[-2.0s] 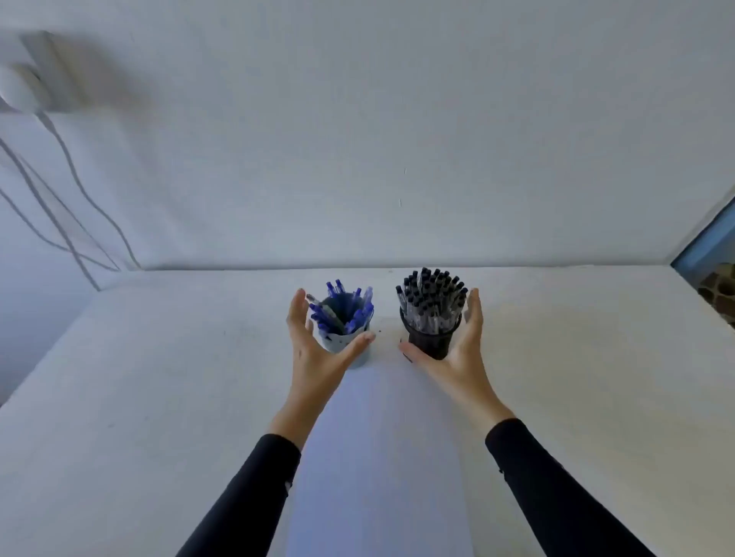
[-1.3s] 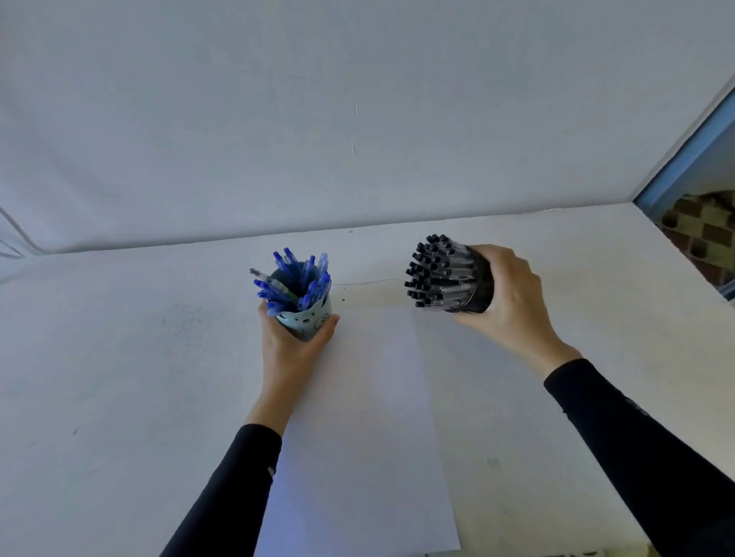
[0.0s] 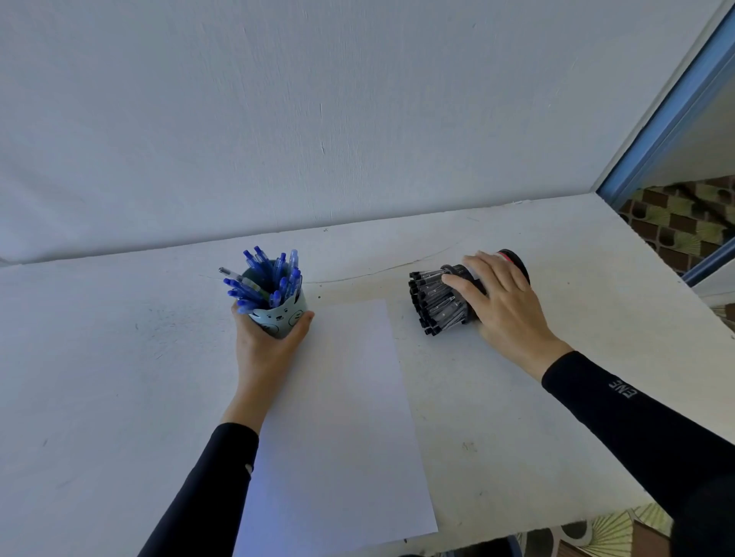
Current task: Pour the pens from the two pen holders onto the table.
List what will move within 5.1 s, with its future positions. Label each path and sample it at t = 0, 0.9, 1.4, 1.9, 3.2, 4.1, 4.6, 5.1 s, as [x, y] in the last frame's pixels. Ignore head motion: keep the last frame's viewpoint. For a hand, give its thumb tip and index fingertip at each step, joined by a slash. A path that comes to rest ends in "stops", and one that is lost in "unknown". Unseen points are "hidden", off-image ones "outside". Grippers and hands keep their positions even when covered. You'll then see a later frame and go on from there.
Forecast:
black mesh pen holder: [491, 279] [501, 276] [496, 261] [501, 258] [545, 247] [366, 244] [353, 251] [355, 249]
teal bear pen holder: [276, 306] [277, 306] [277, 305] [276, 306] [277, 306] [277, 306] [270, 304] [156, 313]
bunch of blue pens: [264, 280] [264, 280] [265, 280] [264, 281] [264, 280] [267, 282] [261, 279] [183, 300]
clear pen with black grip: hidden hidden hidden [387, 361] [346, 370] [346, 370] [346, 370] [342, 343]
clear pen with black grip: hidden hidden hidden [410, 369] [355, 383] [355, 383] [355, 383] [355, 371]
left hand: [308, 316]/[265, 301] [307, 317]/[266, 301] [308, 316]/[267, 300] [308, 317]/[268, 300] [308, 317]/[267, 301] [305, 318]/[267, 299] [304, 315]/[263, 294] [184, 335]/[133, 290]
right hand: [497, 300]/[454, 268] [513, 302]/[464, 265] [500, 285]/[450, 252] [502, 282]/[467, 245] [547, 276]/[512, 227] [347, 256]/[380, 225] [336, 267]/[368, 234] [302, 382]/[289, 364]

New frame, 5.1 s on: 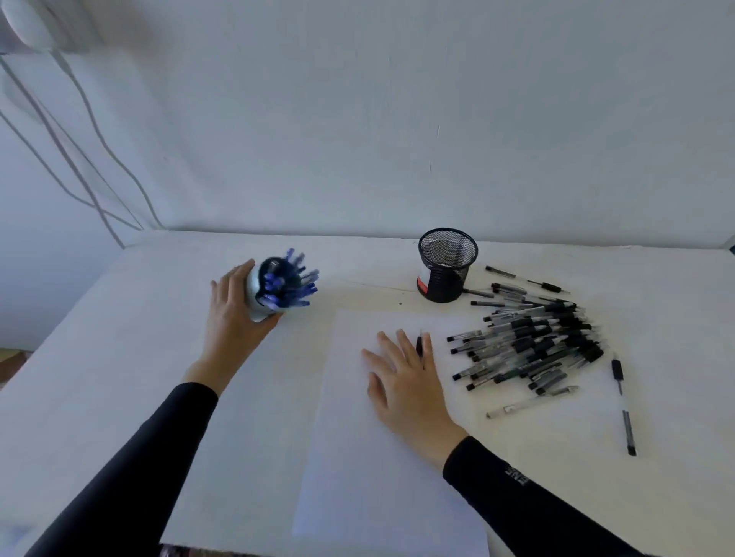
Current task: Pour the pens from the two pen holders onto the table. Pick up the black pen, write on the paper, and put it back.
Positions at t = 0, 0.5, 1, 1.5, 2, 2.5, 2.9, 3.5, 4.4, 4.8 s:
teal bear pen holder: [266, 288] [227, 300] [196, 303] [166, 303] [188, 287] [289, 244] [334, 247] stops
bunch of blue pens: [288, 281] [273, 320] [266, 326] [256, 323] stops
clear pen with black grip: [526, 280] [526, 280] [526, 280] [526, 280] [526, 280] [526, 280] [526, 280] [526, 280] [522, 277] [536, 252]
clear pen with black grip: [419, 350] [427, 350] [419, 355] [419, 355] [419, 355] [419, 355] [419, 355] [424, 372] [460, 373] [460, 373]
clear pen with black grip: [430, 380] [437, 364] [425, 368] [425, 368] [425, 368] [425, 368] [425, 368] [435, 394] [464, 391] [464, 391]
left hand: [281, 312]/[252, 266] [216, 324]/[241, 280] [177, 328]/[212, 284] [151, 333]/[180, 283] [203, 309]/[155, 264] [314, 268]/[271, 235] [356, 265]/[320, 244] [382, 353]/[389, 321] [361, 352]/[359, 331] [390, 362]/[395, 356]
right hand: [374, 378]/[363, 360] [385, 370]/[374, 338] [383, 371]/[374, 341] [385, 372]/[372, 340] [306, 324]/[322, 288] [329, 311]/[333, 289] [436, 292]/[479, 255] [424, 389]/[400, 372] [527, 268]/[519, 257] [535, 254]/[534, 249]

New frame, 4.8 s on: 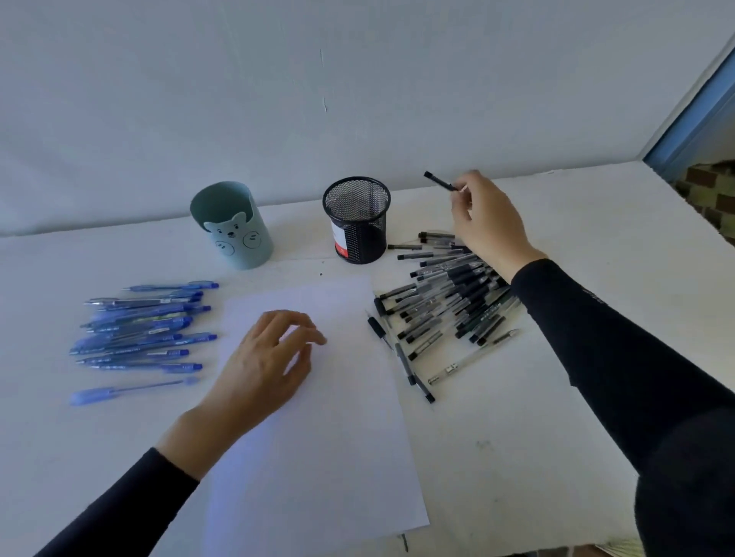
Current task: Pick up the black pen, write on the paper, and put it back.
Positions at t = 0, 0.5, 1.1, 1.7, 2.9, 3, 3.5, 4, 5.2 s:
teal bear pen holder: [233, 225] [233, 225] [233, 225] [233, 225] [233, 225] [233, 225] [233, 225] [233, 225] [230, 241]
white sheet of paper: [308, 408] [308, 408] [308, 408] [308, 408] [308, 408] [308, 408] [326, 395] [381, 375] [401, 338]
clear pen with black grip: hidden hidden hidden hidden [434, 315] [434, 306] [321, 361] [357, 345] [355, 215]
clear pen with black grip: [457, 191] [518, 266] [508, 303] [474, 333] hidden hidden hidden hidden hidden
clear pen with black grip: [400, 358] [406, 370] [425, 370] hidden hidden hidden hidden hidden hidden
clear pen with black grip: [563, 336] [563, 336] [524, 270] hidden hidden hidden hidden hidden hidden
left hand: [312, 346]/[319, 337] [405, 367]/[410, 354] [409, 345]/[434, 360] [412, 268]/[434, 254] [272, 312]/[289, 304] [265, 314]/[280, 309] [210, 304]/[222, 293] [223, 339]/[236, 315] [246, 253]/[216, 221]
right hand: [457, 192]/[456, 188] [512, 272]/[514, 262] [508, 312]/[509, 294] [462, 336]/[440, 323] [393, 301]/[407, 290] [388, 296]/[393, 269] [283, 384]/[295, 350] [348, 388]/[334, 369] [313, 237]/[333, 194]

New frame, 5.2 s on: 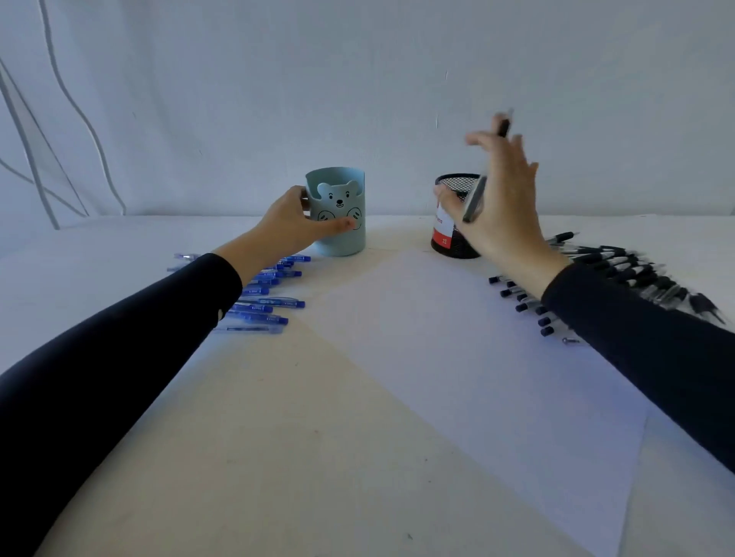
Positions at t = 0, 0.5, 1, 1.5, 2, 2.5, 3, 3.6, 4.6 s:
clear pen with black grip: [487, 170] [504, 197] [415, 195] [332, 227] [318, 246] [316, 247] [316, 248] [318, 247] [315, 209]
left hand: [352, 221]/[323, 199] [345, 227]/[322, 203] [307, 260]/[288, 222] [284, 290]/[302, 282] [283, 293]/[299, 279] [281, 290]/[299, 277] [282, 290]/[299, 278] [282, 290]/[298, 279] [275, 274]/[302, 265]
right hand: [437, 192]/[464, 153] [440, 214]/[495, 187] [396, 183]/[368, 182] [297, 252]/[327, 260] [291, 277]/[319, 282] [287, 276]/[314, 284] [290, 278]/[318, 280] [293, 276]/[324, 278] [301, 182]/[296, 201]

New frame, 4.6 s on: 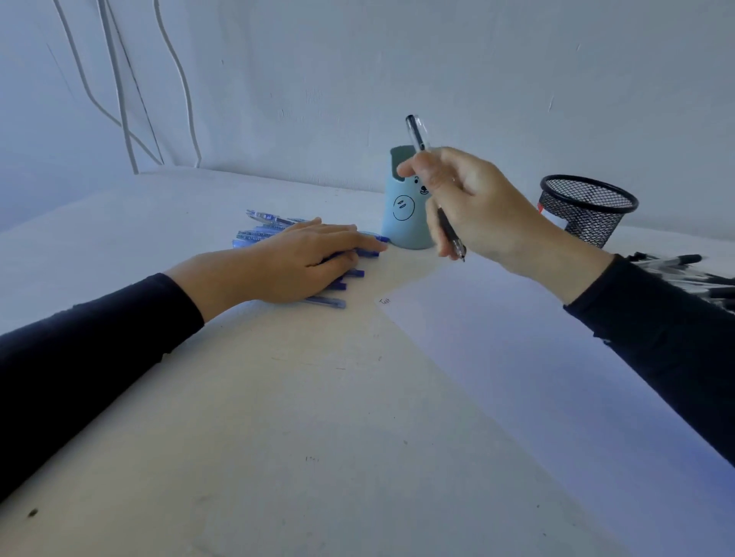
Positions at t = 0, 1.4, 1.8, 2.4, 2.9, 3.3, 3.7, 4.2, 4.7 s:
clear pen with black grip: [435, 187] [390, 91] [312, 175] [296, 204] stops
clear pen with black grip: hidden hidden [582, 246] [512, 266] [532, 230] [556, 203] [483, 223] [451, 251] [461, 240]
left hand: [357, 252]/[383, 247] [361, 122]/[357, 111] [314, 175]/[308, 184] [291, 208]/[268, 212] [345, 230]/[340, 237] [326, 218]/[310, 238] [347, 237]/[334, 246] [346, 235]/[334, 242] [381, 283]/[374, 261]
right hand: [414, 154]/[398, 175] [650, 267]/[620, 257] [645, 289]/[616, 263] [479, 265]/[454, 254] [475, 226]/[479, 209] [550, 155]/[487, 194] [453, 233]/[439, 226] [447, 260]/[447, 187] [403, 243]/[391, 261]

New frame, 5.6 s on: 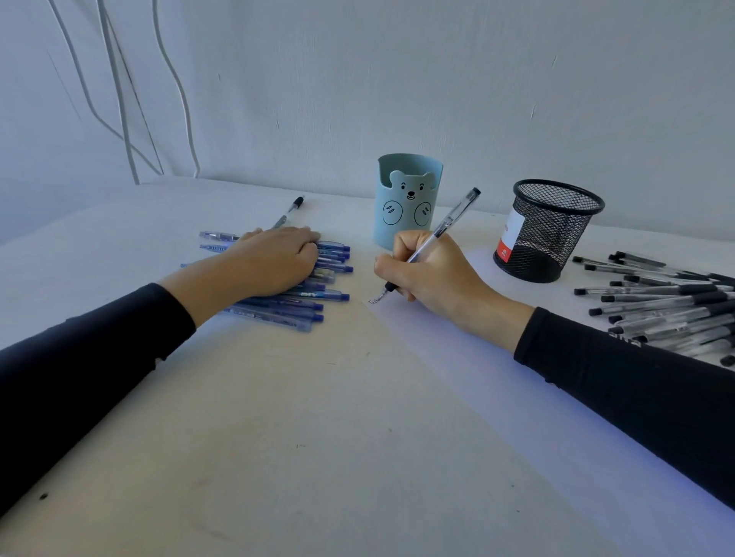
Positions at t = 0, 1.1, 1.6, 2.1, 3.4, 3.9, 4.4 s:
clear pen with black grip: [428, 245] [421, 249] [423, 248] [424, 246] [406, 213] [415, 305] [426, 180]
left hand: [311, 242]/[319, 241] [337, 251]/[348, 231] [337, 252]/[349, 231] [336, 251]/[349, 232] [332, 247]/[343, 233] [352, 234]/[351, 230] [400, 205]/[405, 199]
right hand: [378, 261]/[409, 273] [368, 271]/[401, 279] [372, 270]/[406, 277] [374, 272]/[411, 275] [402, 211]/[382, 216] [434, 291]/[408, 276] [612, 261]/[612, 265]

